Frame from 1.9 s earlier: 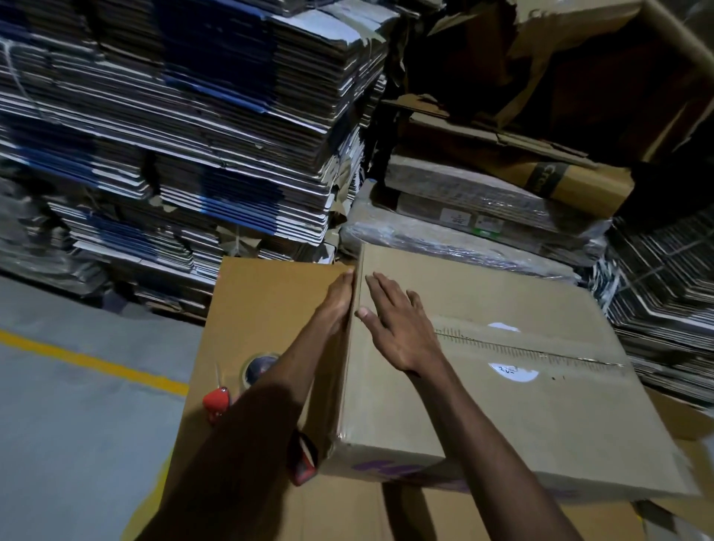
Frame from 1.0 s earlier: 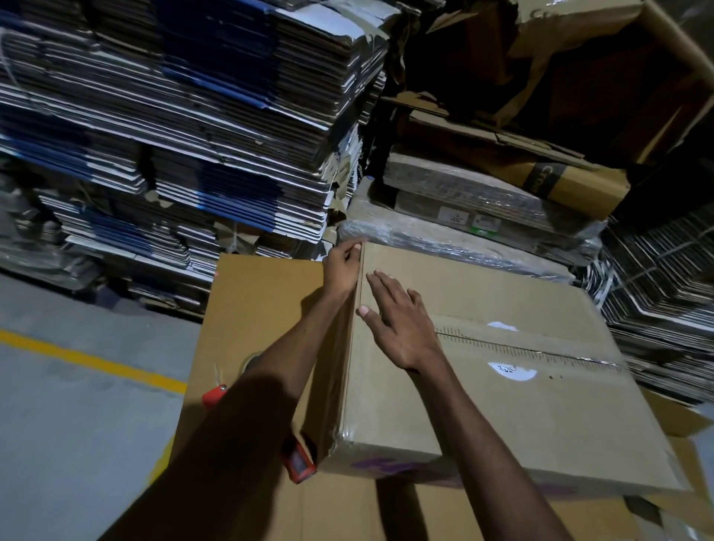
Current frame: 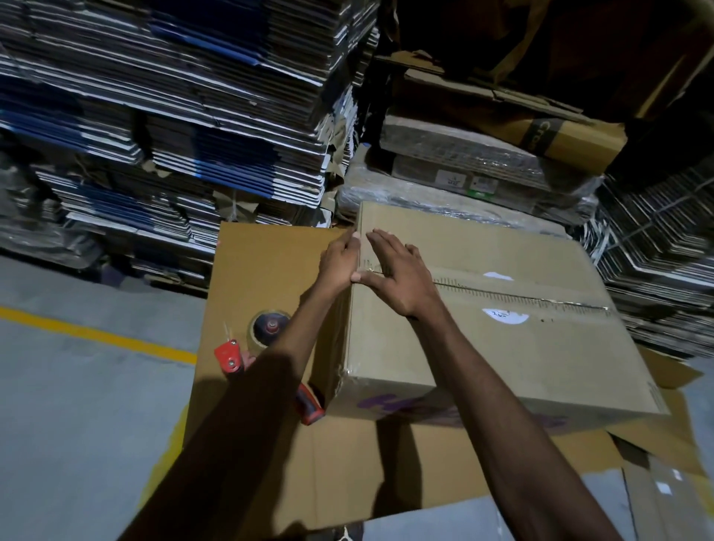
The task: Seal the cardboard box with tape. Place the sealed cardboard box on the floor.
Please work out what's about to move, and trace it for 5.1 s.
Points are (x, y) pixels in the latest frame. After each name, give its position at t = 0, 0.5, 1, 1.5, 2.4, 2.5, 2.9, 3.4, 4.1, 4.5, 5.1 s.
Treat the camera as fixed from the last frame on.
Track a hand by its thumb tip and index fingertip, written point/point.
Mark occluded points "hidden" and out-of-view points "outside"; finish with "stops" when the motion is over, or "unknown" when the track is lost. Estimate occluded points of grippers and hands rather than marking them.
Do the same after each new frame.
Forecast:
beige cardboard box with purple lettering: (491, 312) (496, 324) (486, 315) (480, 313) (521, 322) (532, 332) (691, 458) outside outside hidden hidden
left hand: (358, 235)/(360, 235) (373, 321)/(348, 293) (377, 308)/(352, 278) (358, 247)/(352, 226) (466, 308)/(415, 299) (472, 317)/(424, 309) (637, 472)/(570, 465) unknown
right hand: (355, 267)/(370, 232) (362, 260)/(371, 235) (368, 243)/(366, 223) (406, 226)/(404, 207) (501, 255)/(492, 224) (515, 266)/(505, 230) (684, 385)/(664, 295) outside outside unknown

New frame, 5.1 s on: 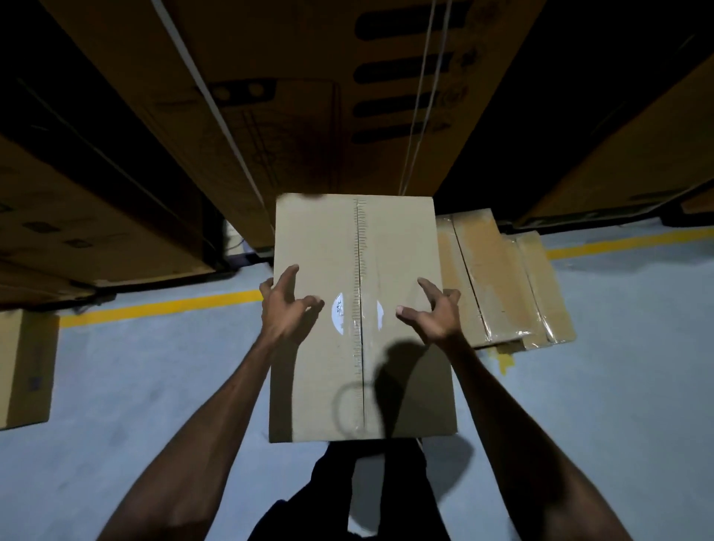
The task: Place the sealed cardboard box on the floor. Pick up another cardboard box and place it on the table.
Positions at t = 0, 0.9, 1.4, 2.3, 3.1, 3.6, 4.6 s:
beige cardboard box with purple lettering: (360, 316) (372, 288) (377, 276) (339, 270) stops
left hand: (317, 301)/(300, 271) (355, 273)/(337, 255) (363, 309)/(335, 292) outside/(64, 537) outside outside outside
right hand: (394, 310)/(417, 283) (402, 269)/(411, 258) (396, 310)/(399, 283) (113, 516)/(94, 488) outside outside outside

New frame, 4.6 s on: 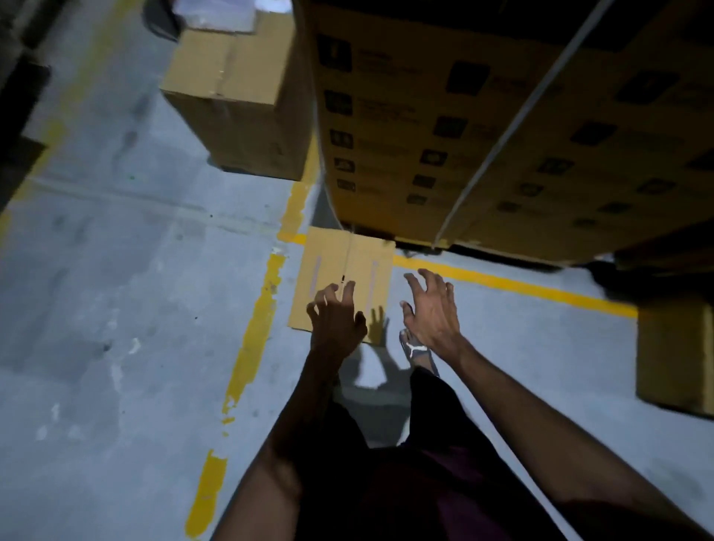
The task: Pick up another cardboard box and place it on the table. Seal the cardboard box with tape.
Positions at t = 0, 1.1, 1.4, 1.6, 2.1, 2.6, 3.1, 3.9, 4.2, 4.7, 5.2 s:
yellow-brown cardboard box with blue print: (343, 281) (345, 285) (358, 296) (383, 299) (578, 353) outside outside outside outside outside outside
left hand: (359, 321)/(351, 293) (322, 279)/(319, 265) (333, 289)/(325, 271) (355, 286)/(352, 261) (563, 340)/(591, 288) outside outside unknown
right hand: (405, 306)/(411, 278) (364, 298)/(372, 272) (368, 309)/(387, 287) (389, 315)/(415, 295) (618, 402)/(709, 405) outside unknown

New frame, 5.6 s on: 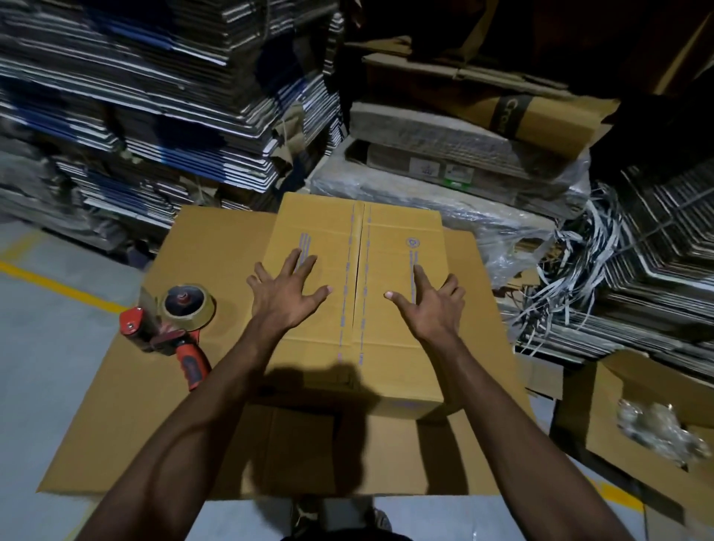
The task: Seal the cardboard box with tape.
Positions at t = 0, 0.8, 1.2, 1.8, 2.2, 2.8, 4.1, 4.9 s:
yellow-brown cardboard box with blue print: (357, 301) (357, 302) (330, 304) (304, 303) (296, 301) (295, 301) (301, 310) (297, 308)
red tape dispenser with tape roll: (173, 327) (170, 323) (177, 318) (138, 219) (145, 223) (254, 207) (319, 214) (322, 225)
left hand: (328, 287)/(310, 258) (205, 340)/(201, 333) (195, 339)/(176, 344) (127, 260)/(121, 263) (138, 253)/(140, 264) (274, 234)/(266, 246) (350, 253)/(342, 259) (342, 269)/(330, 272)
right hand: (388, 289)/(418, 267) (268, 394)/(267, 314) (223, 376)/(241, 300) (156, 329)/(203, 273) (164, 285)/(196, 260) (342, 238)/(355, 220) (410, 264)/(417, 274) (412, 255)/(416, 251)

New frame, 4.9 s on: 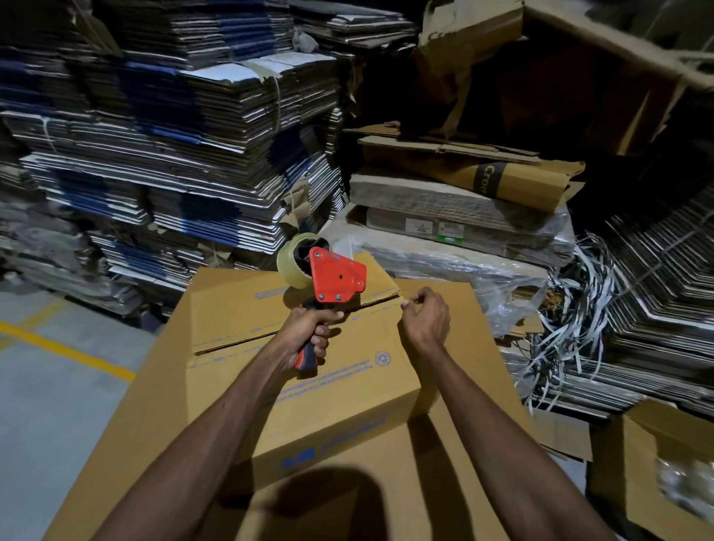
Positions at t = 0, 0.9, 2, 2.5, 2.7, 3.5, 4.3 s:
red tape dispenser with tape roll: (324, 279) (330, 248) (358, 257) (330, 294) (329, 300) (330, 304) (329, 307)
left hand: (342, 318)/(330, 321) (349, 292)/(332, 293) (340, 300)/(331, 295) (300, 329)/(298, 329) (302, 335)/(299, 333) (303, 338)/(298, 333) (304, 340)/(297, 332)
right hand: (408, 304)/(411, 300) (371, 304)/(379, 288) (408, 272)/(401, 282) (427, 278)/(429, 287) (419, 284)/(425, 293) (422, 291)/(425, 299) (406, 320)/(411, 317)

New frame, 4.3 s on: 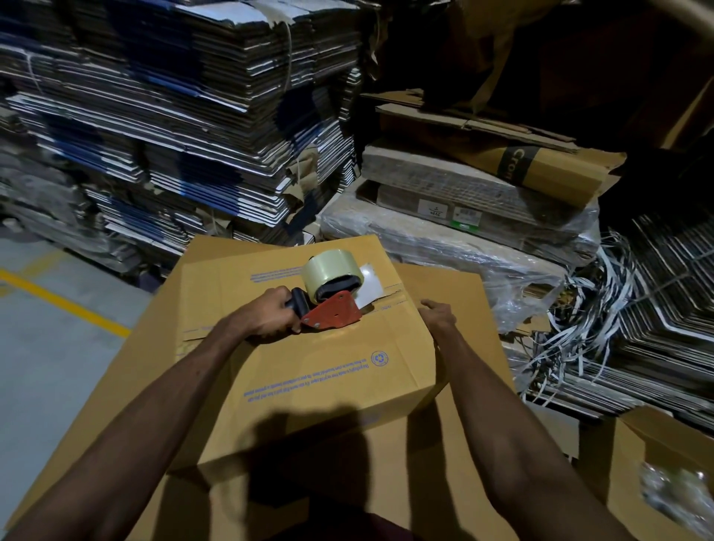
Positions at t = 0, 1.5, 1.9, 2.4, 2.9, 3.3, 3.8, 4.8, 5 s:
red tape dispenser with tape roll: (329, 294) (338, 286) (314, 292) (248, 307) (192, 321) (172, 326) stops
left hand: (300, 328)/(293, 318) (309, 309)/(304, 316) (284, 319)/(279, 324) (212, 344)/(205, 349) (154, 353)/(150, 361) (129, 353)/(133, 360) (129, 354)/(129, 363) (119, 361)/(124, 369) (119, 365)/(124, 374)
right hand: (410, 311)/(416, 309) (397, 276)/(405, 285) (398, 277)/(406, 286) (398, 279)/(407, 285) (399, 280)/(408, 285) (397, 281)/(408, 282) (276, 329)/(272, 327) (295, 310)/(291, 312) (342, 294)/(342, 298)

